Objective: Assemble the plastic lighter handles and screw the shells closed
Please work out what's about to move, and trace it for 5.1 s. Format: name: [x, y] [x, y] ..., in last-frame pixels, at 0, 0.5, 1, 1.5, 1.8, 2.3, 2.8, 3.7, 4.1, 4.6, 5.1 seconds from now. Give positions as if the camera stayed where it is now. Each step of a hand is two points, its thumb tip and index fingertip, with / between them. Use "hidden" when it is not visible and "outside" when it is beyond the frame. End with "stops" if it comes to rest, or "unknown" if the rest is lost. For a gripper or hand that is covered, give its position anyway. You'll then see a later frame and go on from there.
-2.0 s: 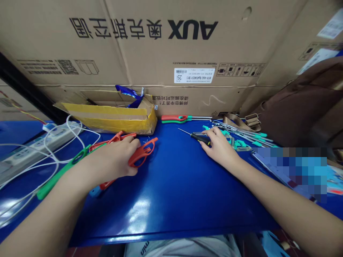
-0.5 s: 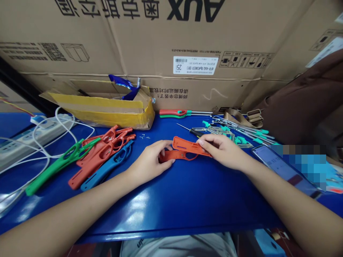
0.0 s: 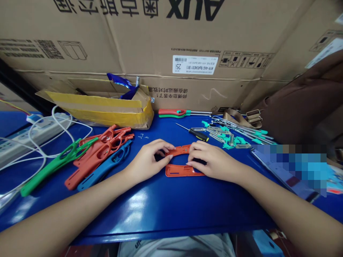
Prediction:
red lighter shell half: [185, 171] [187, 168] [186, 167] [182, 163] [180, 164] [176, 161] [173, 161] stops
metal lighter tube with wired igniter: hidden hidden hidden [244, 112] [221, 125] [195, 145] [196, 139] [192, 155] [191, 153] [191, 160] [186, 164]
left hand: [172, 156]/[176, 152] [174, 165]/[178, 166] [172, 163]/[178, 165] [167, 160]/[172, 161] [168, 158]/[173, 156] [170, 167]/[176, 160] [168, 152]/[162, 153] [168, 148]/[166, 146] [173, 154]/[174, 148] [180, 160]/[183, 164] [182, 164]/[185, 172]
right hand: [189, 162]/[191, 165] [215, 130]/[214, 128] [244, 130]/[241, 126] [244, 115]/[242, 113] [219, 126]/[217, 126] [200, 149]/[199, 148] [197, 142]/[196, 146] [187, 157]/[191, 164] [190, 156]/[189, 160] [188, 160]/[186, 163] [189, 163]/[187, 168]

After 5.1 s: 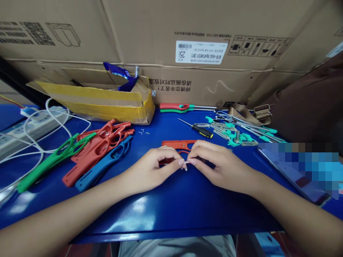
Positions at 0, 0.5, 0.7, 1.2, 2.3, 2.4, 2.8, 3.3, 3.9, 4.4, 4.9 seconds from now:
left hand: [186, 162]/[188, 171] [183, 165]/[184, 168] [183, 165]/[185, 168] [181, 162]/[181, 168] [181, 163]/[183, 167] [181, 164]/[184, 166] [183, 163]/[184, 166] [185, 166]/[183, 171] [181, 166]/[182, 169] [187, 167]/[185, 174] [181, 148]/[185, 160]

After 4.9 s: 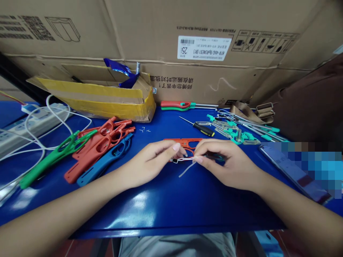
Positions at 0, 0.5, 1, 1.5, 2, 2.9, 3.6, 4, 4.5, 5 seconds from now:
metal lighter tube with wired igniter: [195, 158] [195, 156] [190, 163] [192, 158] [192, 159] [195, 160] [197, 156] [196, 158] [201, 152] [202, 154]
left hand: [182, 146]/[186, 158] [183, 146]/[180, 158] [183, 150]/[186, 154] [186, 149]/[187, 153] [181, 143]/[185, 143] [186, 156]/[184, 142] [186, 153]/[189, 139] [187, 154]/[190, 141] [183, 157]/[181, 135] [177, 156]/[182, 148]
right hand: [196, 157]/[196, 165] [196, 159]/[195, 163] [189, 164]/[188, 168] [194, 158]/[194, 164] [192, 160]/[191, 162] [194, 160]/[195, 163] [194, 159]/[194, 161] [197, 155]/[199, 162] [206, 153]/[203, 153] [206, 155]/[202, 158]

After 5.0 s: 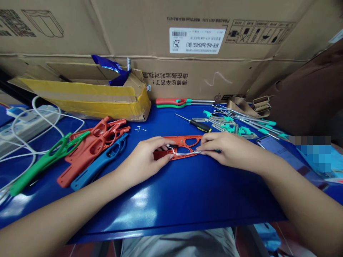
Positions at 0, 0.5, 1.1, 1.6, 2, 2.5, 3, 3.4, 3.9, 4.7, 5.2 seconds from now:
red lighter shell half: [176, 154] [175, 157] [173, 158] [173, 158] [172, 159] [172, 160] [174, 159] stops
metal lighter tube with wired igniter: [198, 151] [199, 150] [196, 151] [196, 151] [194, 153] [193, 157] [193, 158] [200, 153] [201, 154] [203, 153] [198, 154]
right hand: [203, 152]/[199, 155] [201, 151]/[195, 148] [193, 155]/[190, 154] [193, 156]/[192, 154] [186, 161]/[181, 157] [182, 161]/[182, 161] [187, 161]/[189, 162] [202, 154]/[197, 152] [202, 154]/[202, 156] [200, 157]/[200, 160] [196, 153]/[201, 156]

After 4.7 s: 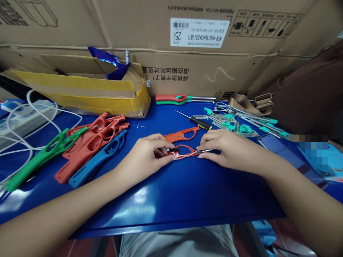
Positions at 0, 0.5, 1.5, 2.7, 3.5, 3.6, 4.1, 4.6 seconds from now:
metal lighter tube with wired igniter: [203, 151] [198, 152] [197, 152] [198, 155] [193, 160] [193, 160] [206, 159] [213, 157]
right hand: [199, 154]/[200, 157] [196, 150]/[200, 154] [194, 155]/[192, 156] [185, 156]/[180, 152] [190, 155]/[179, 158] [190, 155]/[179, 159] [200, 138]/[187, 135] [229, 136]/[228, 131]

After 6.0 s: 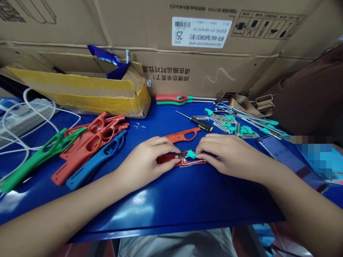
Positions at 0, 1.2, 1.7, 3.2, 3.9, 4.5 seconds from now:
red lighter shell half: [178, 160] [175, 163] [176, 164] [180, 164] [178, 166] [177, 167]
teal plastic trigger: [191, 154] [185, 158] [185, 159] [185, 161] [184, 164] [183, 165]
left hand: [178, 159]/[182, 154] [175, 158]/[179, 157] [174, 159]/[181, 157] [176, 167]/[183, 170] [179, 169]/[183, 173] [178, 167]/[180, 170]
right hand: [200, 154]/[200, 158] [193, 160]/[194, 166] [190, 163]/[193, 162] [199, 162]/[206, 166] [199, 164]/[200, 169] [193, 165]/[195, 168]

